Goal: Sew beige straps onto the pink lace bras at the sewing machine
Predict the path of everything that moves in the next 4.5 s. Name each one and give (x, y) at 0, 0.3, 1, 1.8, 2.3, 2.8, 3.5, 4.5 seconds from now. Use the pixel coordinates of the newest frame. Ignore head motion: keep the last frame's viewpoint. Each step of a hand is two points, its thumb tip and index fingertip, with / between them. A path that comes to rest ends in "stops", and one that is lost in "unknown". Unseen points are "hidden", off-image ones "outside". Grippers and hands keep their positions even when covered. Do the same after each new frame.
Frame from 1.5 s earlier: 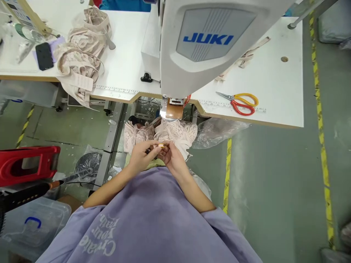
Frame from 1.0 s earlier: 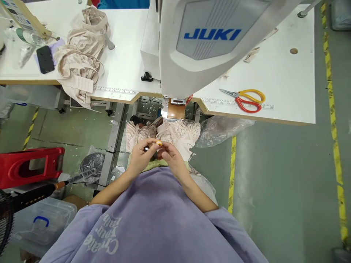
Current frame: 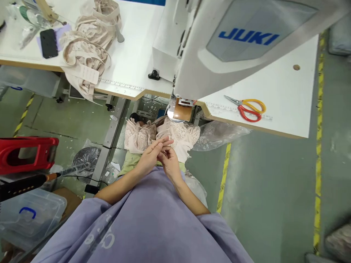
small metal bobbin case with bobbin: (164, 149) (166, 146) (173, 143) (169, 151) hidden hidden hidden (164, 147)
black thread snips on red lanyard: hidden hidden hidden (190, 114) hidden hidden (183, 149) (183, 151)
left hand: (163, 143)/(168, 138) (167, 150)/(166, 142) (173, 144)/(170, 141) (169, 148)/(169, 147) (157, 144)/(161, 131) (167, 148)/(170, 129) (170, 159)/(178, 134) (167, 149)/(164, 147)
right hand: (159, 152)/(160, 151) (168, 148)/(167, 146) (175, 145)/(173, 147) (186, 113)/(178, 120) unknown

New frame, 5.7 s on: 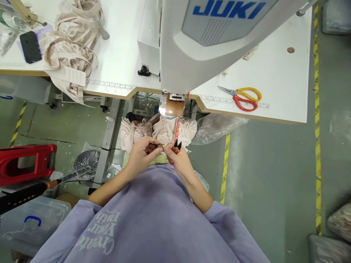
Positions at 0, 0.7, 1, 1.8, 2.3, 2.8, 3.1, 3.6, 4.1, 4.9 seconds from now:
small metal bobbin case with bobbin: (160, 147) (159, 147) (160, 147) (168, 134) hidden hidden hidden hidden hidden hidden
black thread snips on red lanyard: (177, 147) (177, 147) (178, 145) (180, 134) (189, 124) (198, 114) (207, 143) hidden hidden hidden
pink lace bra: (173, 132) (173, 132) (173, 132) (173, 132) (173, 132) (173, 132) (173, 132) (173, 132) (150, 146) (187, 153)
left hand: (161, 149)/(159, 146) (161, 150)/(158, 146) (162, 151)/(159, 147) (167, 129)/(166, 130) (165, 112)/(159, 107) (157, 106)/(155, 108) (166, 113)/(166, 106) (137, 131)/(135, 134) (139, 143)/(145, 137) (176, 149)/(160, 155)
right hand: (165, 147)/(166, 154) (164, 147)/(164, 154) (164, 146)/(164, 152) (167, 135)/(164, 130) (164, 113)/(169, 118) (188, 110)/(192, 113) (209, 131)/(207, 136) (178, 140)/(178, 138) (146, 137)/(142, 134) (265, 51)/(255, 53)

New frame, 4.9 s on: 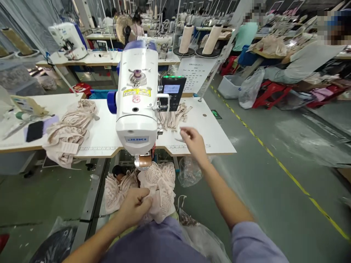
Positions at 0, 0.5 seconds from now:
left hand: (152, 197)/(141, 205) (145, 189)/(135, 201)
right hand: (180, 132)/(179, 131) (169, 99)/(173, 96)

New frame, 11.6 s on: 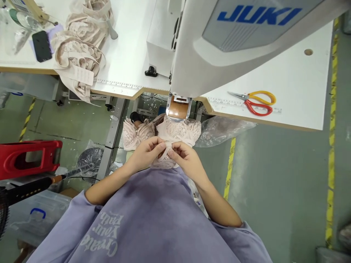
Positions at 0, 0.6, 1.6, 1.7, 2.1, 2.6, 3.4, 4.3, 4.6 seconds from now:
pink lace bra: (167, 156) (167, 158) (167, 157) (167, 157) (167, 157) (167, 158) (173, 148) (175, 155) (173, 155)
beige strap: (168, 148) (169, 148) (169, 144) (169, 144) (170, 145) (171, 146) (216, 149) (177, 147) (175, 148)
left hand: (167, 143)/(162, 151) (169, 142)/(164, 151) (168, 145)/(162, 152) (168, 145)/(164, 152) (169, 144)/(165, 152) (169, 143)/(164, 151) (155, 144)/(154, 147) (173, 147)/(170, 148) (170, 147)/(165, 151)
right hand: (168, 151)/(169, 151) (167, 154)/(170, 157) (167, 154)/(171, 158) (167, 154)/(172, 158) (169, 154)/(174, 158) (169, 152)/(172, 156) (250, 136)/(252, 142) (176, 148)/(177, 156) (178, 147)/(177, 149)

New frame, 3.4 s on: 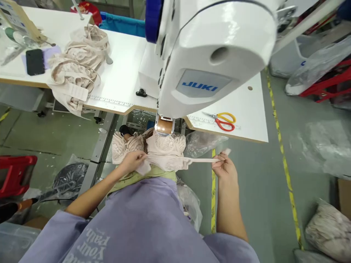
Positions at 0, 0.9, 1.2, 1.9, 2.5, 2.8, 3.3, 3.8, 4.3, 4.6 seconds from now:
pink lace bra: (162, 160) (165, 166) (163, 166) (155, 177) (156, 173) (159, 169) (167, 164) (168, 165) (167, 164) (169, 150)
beige strap: (199, 160) (166, 159) (164, 159) (158, 168) (159, 160) (160, 158) (167, 152) (168, 154) (171, 152) (169, 131)
left hand: (146, 157)/(144, 160) (163, 159)/(160, 160) (160, 159)/(155, 163) (157, 167)/(159, 166) (158, 155)/(160, 157) (161, 152)/(159, 157) (163, 155)/(165, 154) (164, 154)/(166, 154) (164, 150)/(162, 152) (160, 137)/(160, 134)
right hand: (223, 148)/(225, 153) (165, 160)/(166, 168) (167, 159)/(166, 160) (160, 174)/(157, 179) (158, 162)/(155, 163) (162, 162)/(157, 161) (170, 151)/(167, 152) (170, 156)/(167, 159) (168, 152)/(166, 153) (169, 133)/(170, 138)

